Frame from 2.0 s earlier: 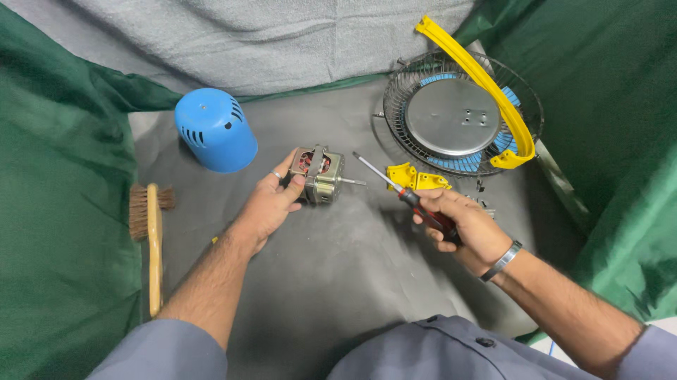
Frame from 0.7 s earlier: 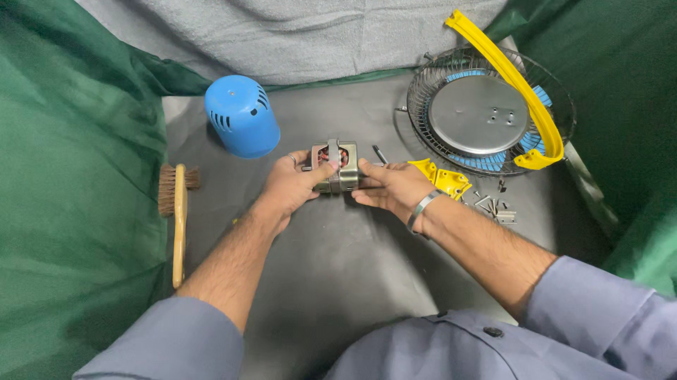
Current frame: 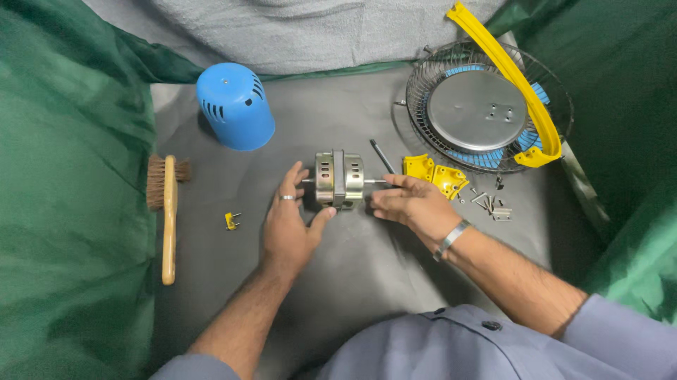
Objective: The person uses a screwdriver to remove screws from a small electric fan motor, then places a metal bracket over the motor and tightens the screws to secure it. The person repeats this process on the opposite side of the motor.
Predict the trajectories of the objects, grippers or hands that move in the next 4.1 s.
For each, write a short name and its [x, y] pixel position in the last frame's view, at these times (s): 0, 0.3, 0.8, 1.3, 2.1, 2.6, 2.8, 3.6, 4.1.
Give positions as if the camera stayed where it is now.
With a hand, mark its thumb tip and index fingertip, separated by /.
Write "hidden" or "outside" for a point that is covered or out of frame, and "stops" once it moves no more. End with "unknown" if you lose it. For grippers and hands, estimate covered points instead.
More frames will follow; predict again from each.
left hand: [331, 212]/[294, 163] [321, 218]/[296, 180] [322, 220]/[302, 182] [323, 219]/[305, 181] [325, 219]/[308, 181] [321, 258]/[297, 207] [311, 273]/[287, 238] [336, 317]/[352, 315] [315, 253]/[322, 245]
right hand: [384, 197]/[384, 178] [467, 211]/[463, 201] [460, 202]/[480, 191] [457, 202]/[459, 196] [454, 226]/[446, 217] [454, 251]/[459, 240] [464, 241]/[478, 237] [354, 318]/[374, 291] [438, 207]/[430, 208]

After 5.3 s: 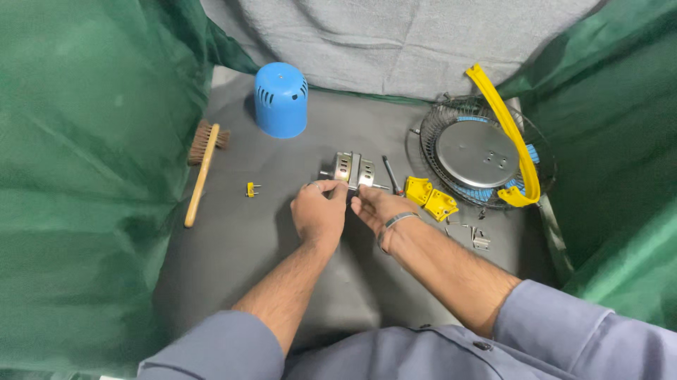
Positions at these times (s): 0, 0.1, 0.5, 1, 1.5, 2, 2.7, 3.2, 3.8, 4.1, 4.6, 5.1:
metal fan motor: [353, 172] [353, 172] [353, 172] [353, 172] [338, 170] [338, 170] [335, 173] [340, 173] [342, 178] [341, 180] [340, 187] [344, 185]
red and black screwdriver: [394, 180] [394, 180] [394, 180] [394, 180] [394, 180] [394, 180] [394, 180] [388, 197] [444, 187] [447, 196] [425, 226] [432, 212]
long metal screw: [354, 188] [350, 187] [346, 190] [341, 188] [340, 187] [341, 189] hidden hidden hidden hidden hidden hidden
left hand: [342, 184]/[338, 185] [339, 183]/[334, 186] [334, 187]/[328, 190] [328, 184]/[322, 187] [339, 193]/[325, 191] [335, 191]/[329, 191] [340, 193]/[325, 195] stops
right hand: [362, 186]/[362, 189] [360, 189]/[359, 190] [356, 189]/[358, 192] [349, 190]/[350, 193] [349, 186]/[352, 193] [350, 192]/[351, 194] [350, 196]/[350, 196] [390, 242]/[400, 214] [484, 161]/[474, 166] [461, 183]/[473, 182] [430, 194]/[430, 200] [435, 196]/[432, 197]

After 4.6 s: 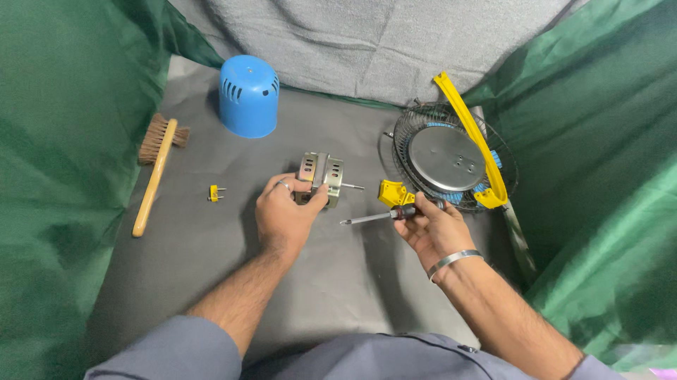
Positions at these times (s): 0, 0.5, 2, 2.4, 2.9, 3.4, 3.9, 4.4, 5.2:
red and black screwdriver: [400, 213] [405, 205] [398, 194] [396, 197] [396, 195] stops
right hand: [418, 192]/[418, 198] [424, 194]/[421, 196] [425, 187]/[426, 188] [422, 192]/[424, 195] [425, 193]/[432, 196] [426, 189]/[434, 196] [432, 194]/[434, 193] [435, 190]/[436, 198] [431, 184]/[440, 183]

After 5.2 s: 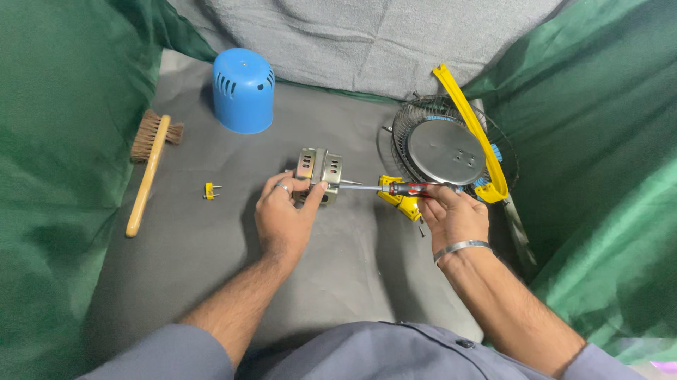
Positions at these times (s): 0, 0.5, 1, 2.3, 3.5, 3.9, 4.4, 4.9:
red and black screwdriver: [397, 189] [396, 195] [396, 195] [395, 190] [394, 194] [393, 190] [384, 220] [385, 211]
left hand: [321, 188]/[307, 189] [322, 188]/[308, 191] [322, 189]/[308, 190] [322, 190]/[307, 192] [321, 194]/[306, 189] [318, 193]/[304, 189] [310, 189]/[298, 183] [308, 184]/[297, 177]
right hand: [431, 181]/[440, 180] [433, 195]/[456, 199] [436, 195]/[454, 198] [433, 186]/[452, 191] [424, 192]/[444, 191] [431, 184]/[451, 188] [398, 250]/[415, 230] [396, 232]/[406, 215]

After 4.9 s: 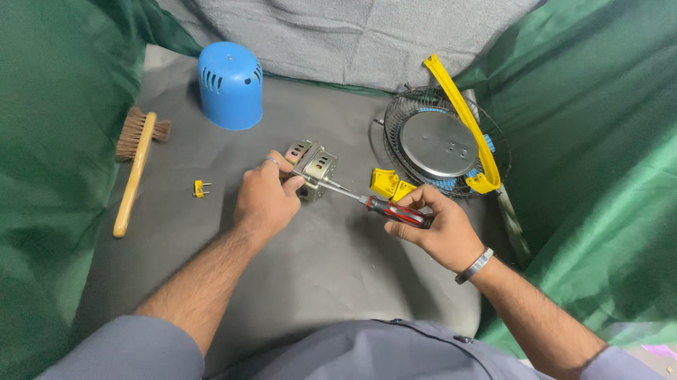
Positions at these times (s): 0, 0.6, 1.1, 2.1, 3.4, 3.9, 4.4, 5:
right hand: [389, 226]/[399, 208] [392, 214]/[387, 219] [383, 226]/[380, 209] [391, 216]/[387, 210] [383, 232]/[389, 204] [388, 231]/[396, 216] [380, 228]/[388, 216] [387, 219]/[385, 226]

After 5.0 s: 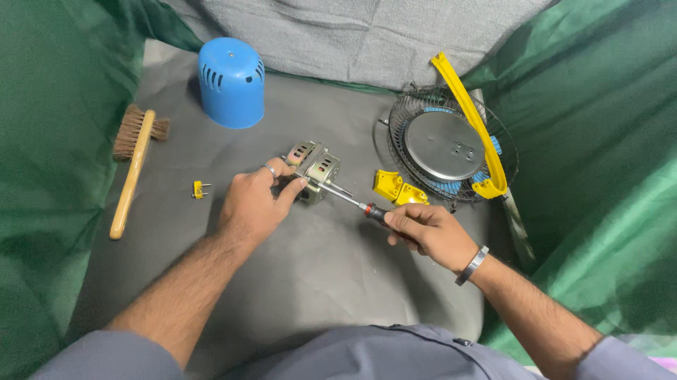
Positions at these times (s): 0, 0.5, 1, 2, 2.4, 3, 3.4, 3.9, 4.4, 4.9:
right hand: [390, 221]/[388, 228] [389, 226]/[379, 224] [380, 236]/[387, 219] [381, 230]/[386, 224] [382, 231]/[390, 223] [385, 214]/[381, 225] [383, 221]/[382, 228] [388, 216]/[381, 222] [386, 215]/[382, 222] [382, 223]/[385, 220]

